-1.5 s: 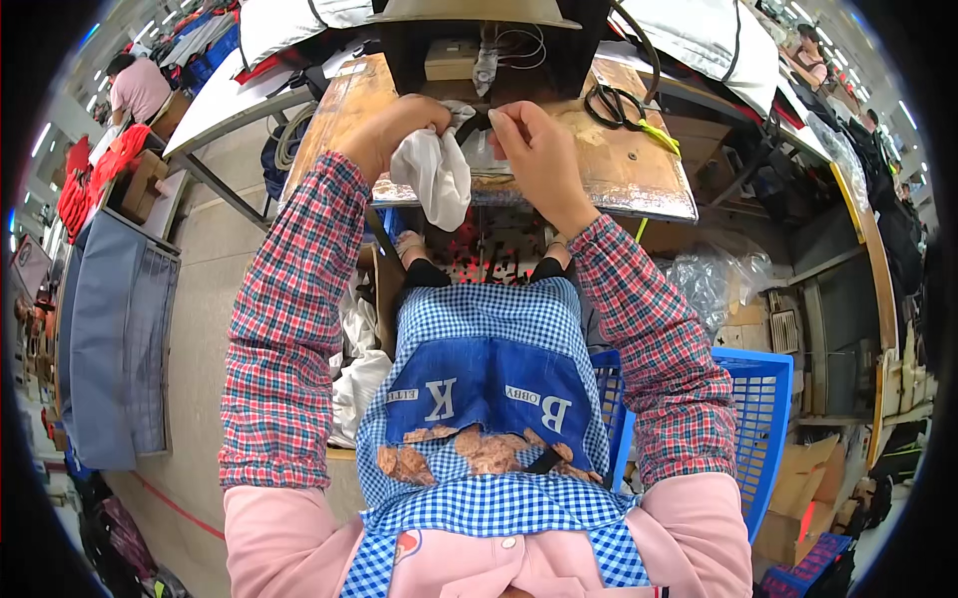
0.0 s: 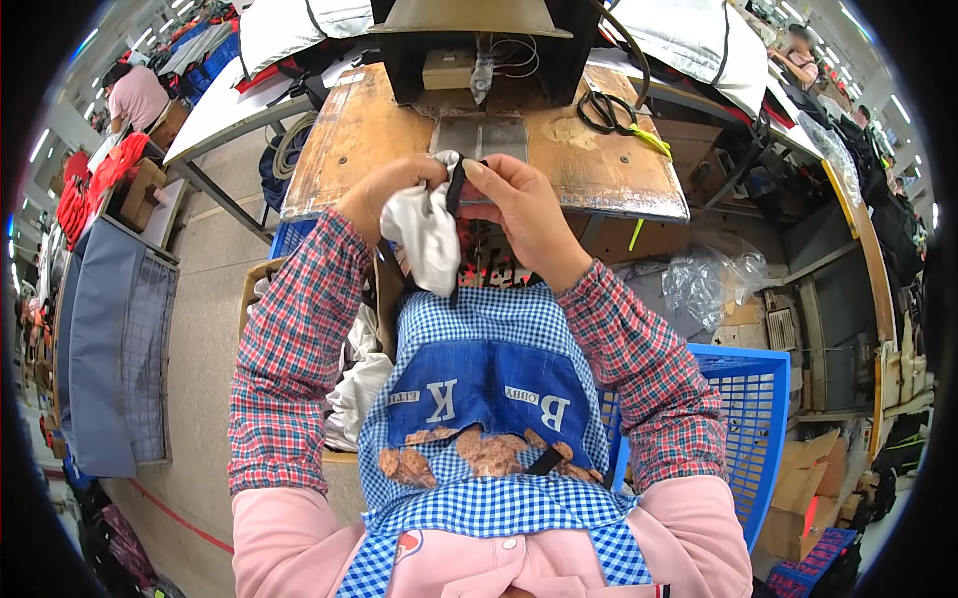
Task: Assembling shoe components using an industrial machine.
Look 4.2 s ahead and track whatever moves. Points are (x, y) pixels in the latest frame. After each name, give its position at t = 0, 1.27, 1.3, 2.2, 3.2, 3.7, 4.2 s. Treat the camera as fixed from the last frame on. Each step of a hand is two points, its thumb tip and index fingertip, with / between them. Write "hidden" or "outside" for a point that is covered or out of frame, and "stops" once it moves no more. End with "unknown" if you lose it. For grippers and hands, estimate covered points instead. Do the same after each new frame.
white fabric shoe piece with black trim: (427, 227) (452, 188) (451, 188) (466, 176) (471, 173) (442, 215) (447, 202)
left hand: (441, 190)/(444, 195) (462, 134)/(457, 155) (462, 131)/(458, 152) (470, 112)/(478, 126) (469, 110)/(476, 129) (449, 156)/(456, 176) (465, 149)/(461, 167)
right hand: (474, 163)/(464, 175) (484, 122)/(480, 138) (485, 118)/(481, 134) (489, 105)/(489, 118) (495, 101)/(487, 114) (516, 161)/(512, 176) (491, 147)/(483, 147)

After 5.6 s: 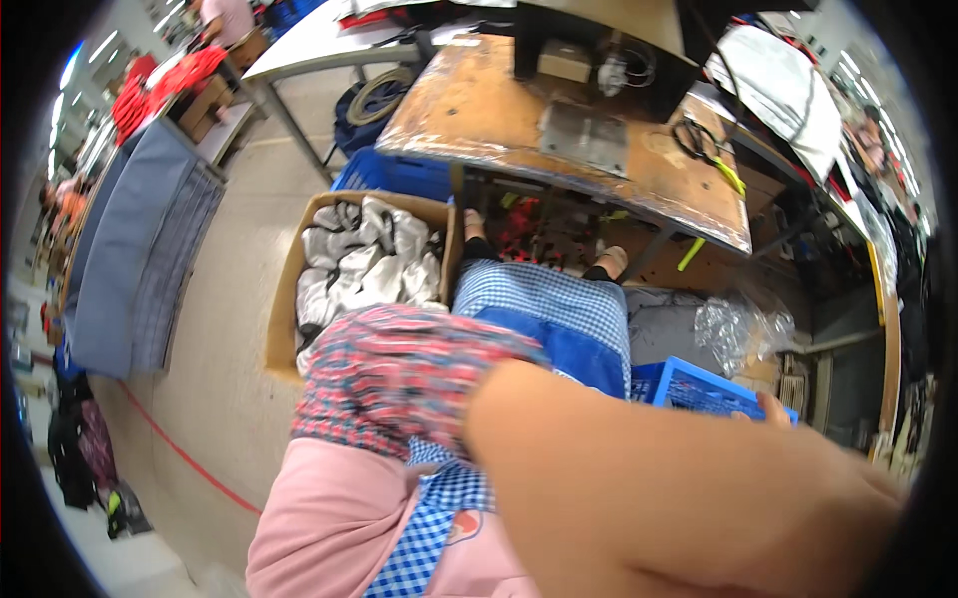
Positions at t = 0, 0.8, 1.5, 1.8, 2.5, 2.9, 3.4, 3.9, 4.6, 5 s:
white fabric shoe piece with black trim: hidden (377, 293) (368, 237) (458, 273) (501, 315) (518, 334) (493, 339) (517, 276) (534, 142) (539, 134)
left hand: (734, 563)/(756, 538) (360, 316)/(345, 305) (329, 229)/(324, 226) (425, 270)/(412, 249) (523, 334)/(497, 289) (539, 336)/(537, 283) (517, 319)/(520, 299) (531, 243)/(543, 240) (549, 107)/(539, 110) (556, 95)/(549, 102)
right hand: (737, 422)/(758, 397) (637, 366)/(646, 343) (494, 299)/(499, 274) (481, 294)/(483, 277) (540, 316)/(530, 274) (539, 313)/(533, 296) (572, 324)/(535, 299) (596, 245)/(592, 232) (602, 117)/(596, 117) (608, 107)/(599, 107)

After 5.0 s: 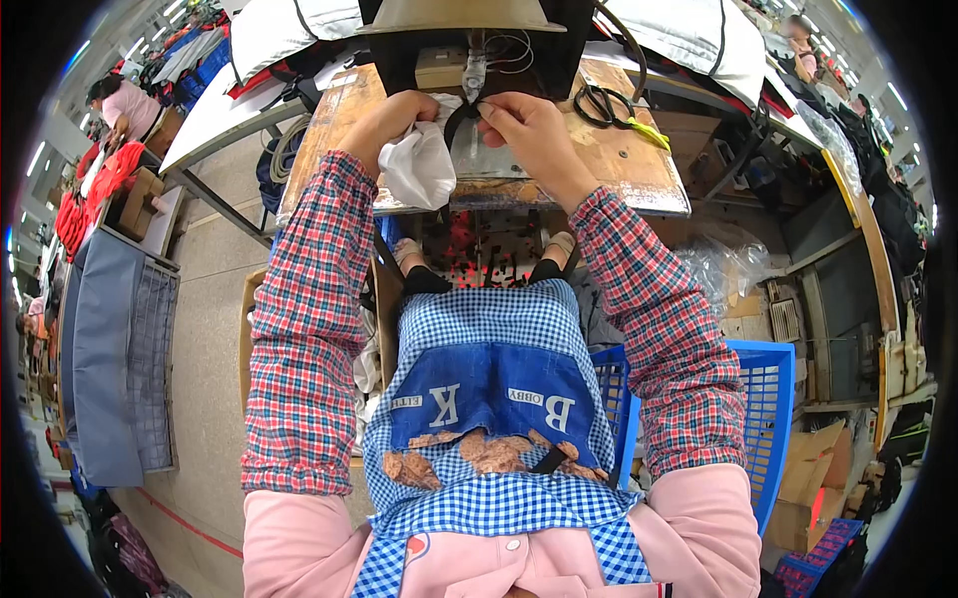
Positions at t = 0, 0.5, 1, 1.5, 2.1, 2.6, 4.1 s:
white fabric shoe piece with black trim: (422, 160) (414, 156) (418, 223) (433, 242) (425, 263) (438, 177) (443, 170)
left hand: (429, 111)/(422, 123) (422, 113)/(418, 121) (435, 176)/(440, 182) (438, 231)/(441, 189) (441, 210)/(446, 202) (453, 123)/(451, 123) (448, 108)/(454, 111)
right hand: (484, 107)/(478, 107) (482, 101)/(476, 104) (469, 158)/(456, 163) (452, 201)/(443, 211) (473, 185)/(468, 199) (480, 114)/(478, 129) (496, 100)/(489, 107)

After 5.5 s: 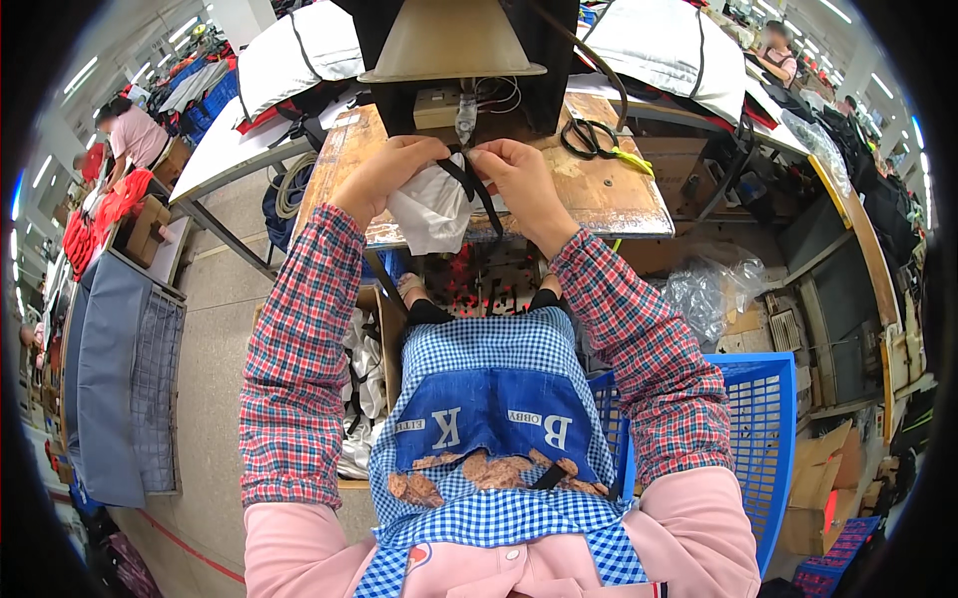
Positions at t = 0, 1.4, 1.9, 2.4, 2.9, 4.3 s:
white fabric shoe piece with black trim: (434, 205) (434, 201) (526, 299) hidden hidden hidden
left hand: (443, 150)/(450, 153) (445, 142)/(451, 152) (451, 260)/(446, 252) (298, 364)/(297, 362) (381, 338)/(371, 344) (428, 381)/(407, 362)
right hand: (473, 153)/(469, 159) (476, 145)/(470, 154) (550, 282)/(538, 260) (676, 401)/(674, 408) outside/(726, 590) (421, 357)/(411, 344)

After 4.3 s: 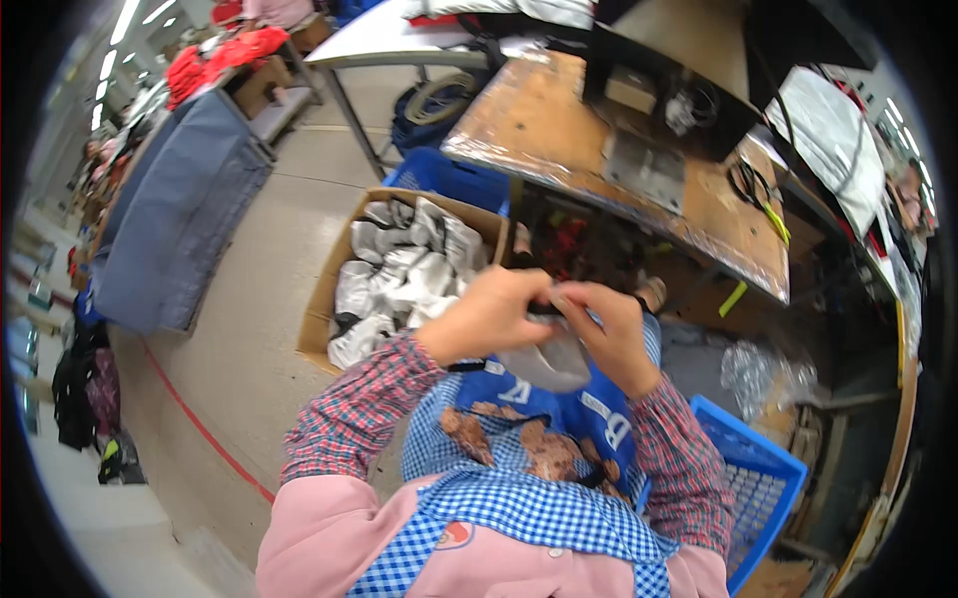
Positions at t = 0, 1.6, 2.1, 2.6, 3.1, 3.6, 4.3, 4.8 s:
white fabric shoe piece with black trim: (548, 350) (620, 177) (622, 161) (608, 155) (603, 198) (626, 209) (585, 233) (621, 192)
left hand: (551, 333)/(538, 305) (644, 142)/(643, 153) (647, 126)/(650, 136) (629, 130)/(636, 134) (631, 175)/(642, 177) (631, 222)/(640, 176) (636, 198)/(637, 194) (655, 151)/(649, 159)
right hand: (560, 307)/(555, 290) (678, 164)/(675, 164) (682, 149)/(677, 152) (684, 143)/(672, 148) (669, 172)/(652, 179) (641, 196)/(627, 205) (661, 191)/(650, 205) (675, 148)/(674, 161)

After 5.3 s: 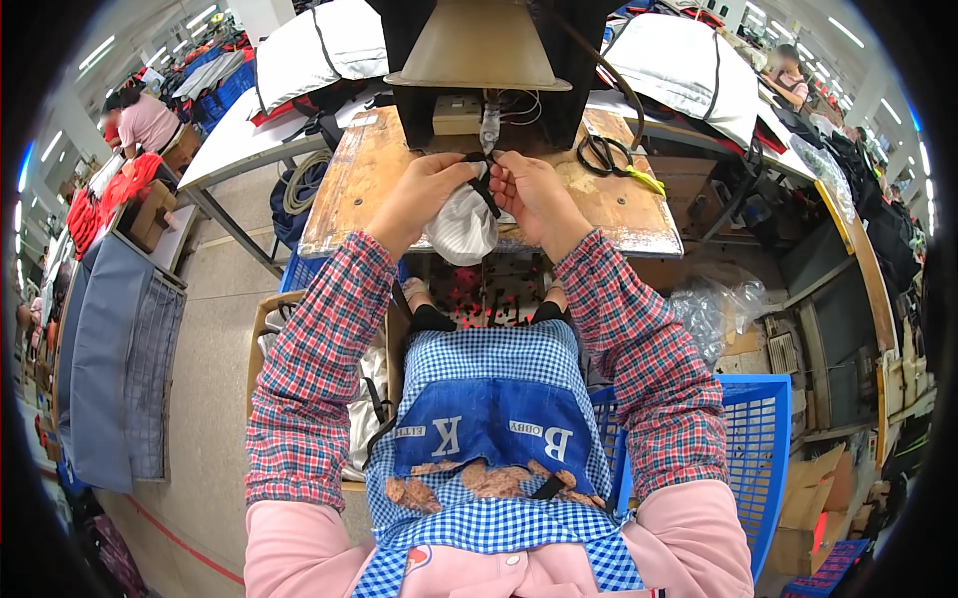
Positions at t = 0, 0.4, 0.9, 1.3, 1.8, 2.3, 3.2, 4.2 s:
white fabric shoe piece with black trim: (464, 220) (465, 220) (465, 220) (437, 272) (452, 325) (484, 336) (512, 387) hidden
left hand: (476, 162)/(477, 168) (476, 163)/(483, 169) (474, 163)/(483, 171) (455, 213)/(462, 218) (481, 271)/(476, 270) (500, 319)/(488, 284) (493, 371)/(494, 315) (321, 367)/(317, 356)
right hand: (499, 153)/(496, 165) (499, 152)/(495, 161) (502, 150)/(496, 159) (509, 214)/(507, 214) (524, 235)/(525, 220) (506, 305)/(503, 291) (530, 350)/(524, 342) outside

